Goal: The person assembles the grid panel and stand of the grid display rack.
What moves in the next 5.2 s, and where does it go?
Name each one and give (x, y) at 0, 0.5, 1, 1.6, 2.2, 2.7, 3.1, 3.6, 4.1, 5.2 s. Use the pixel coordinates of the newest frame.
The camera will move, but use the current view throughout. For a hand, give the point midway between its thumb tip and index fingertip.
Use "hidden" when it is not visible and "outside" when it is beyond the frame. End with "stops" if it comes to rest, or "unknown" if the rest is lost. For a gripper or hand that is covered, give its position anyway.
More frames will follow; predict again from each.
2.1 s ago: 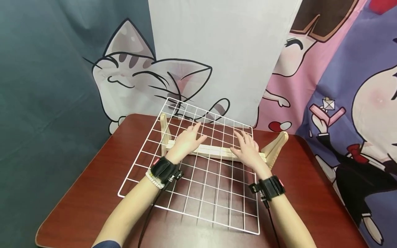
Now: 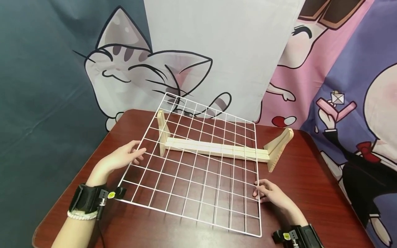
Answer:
white wire grid panel: (204, 149) (205, 149) (205, 147) (205, 148) (207, 144) (209, 138) (212, 134) (217, 130) (219, 127) (228, 123)
left hand: (142, 146) (142, 147) (140, 153) (135, 165) (142, 158) (143, 156) (143, 153) (147, 150) (149, 147) (151, 144)
right hand: (255, 187) (256, 191) (258, 187) (265, 186) (270, 180) (271, 178) (275, 174) (281, 171) (282, 169) (294, 163)

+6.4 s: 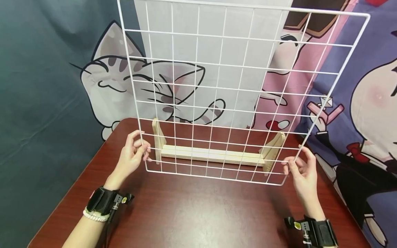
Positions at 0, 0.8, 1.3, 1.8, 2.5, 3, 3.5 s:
white wire grid panel: (223, 117) (221, 106) (222, 99) (222, 93) (221, 87) (221, 77) (223, 71)
left hand: (144, 139) (141, 130) (140, 124) (140, 118) (139, 110) (143, 100) (144, 94)
right hand: (296, 154) (298, 141) (298, 135) (298, 130) (296, 121) (297, 116) (298, 108)

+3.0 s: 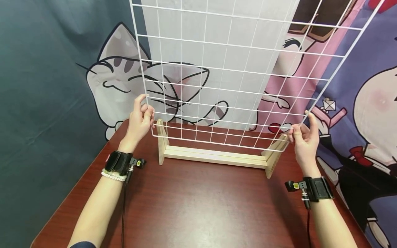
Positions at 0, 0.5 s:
right hand: (301, 119) (302, 111)

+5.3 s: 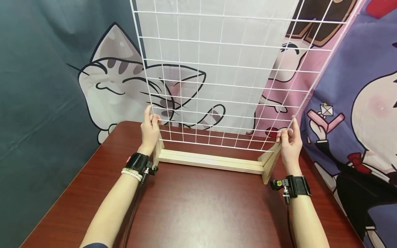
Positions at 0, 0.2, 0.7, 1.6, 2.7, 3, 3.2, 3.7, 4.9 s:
white wire grid panel: (225, 90) (225, 91) (222, 92) (223, 95) (224, 101) (224, 102) (224, 102) (223, 103) (222, 107)
left hand: (153, 109) (153, 110) (152, 110) (155, 113) (155, 115) (156, 116) stops
right hand: (290, 123) (290, 123) (289, 124) (284, 131) stops

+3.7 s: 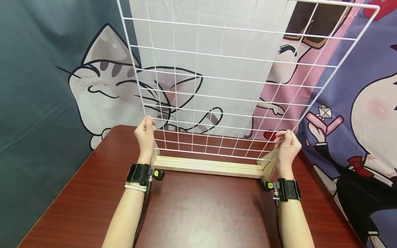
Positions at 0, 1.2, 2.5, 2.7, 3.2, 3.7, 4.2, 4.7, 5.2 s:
white wire grid panel: (221, 105) (220, 110) (217, 113) stops

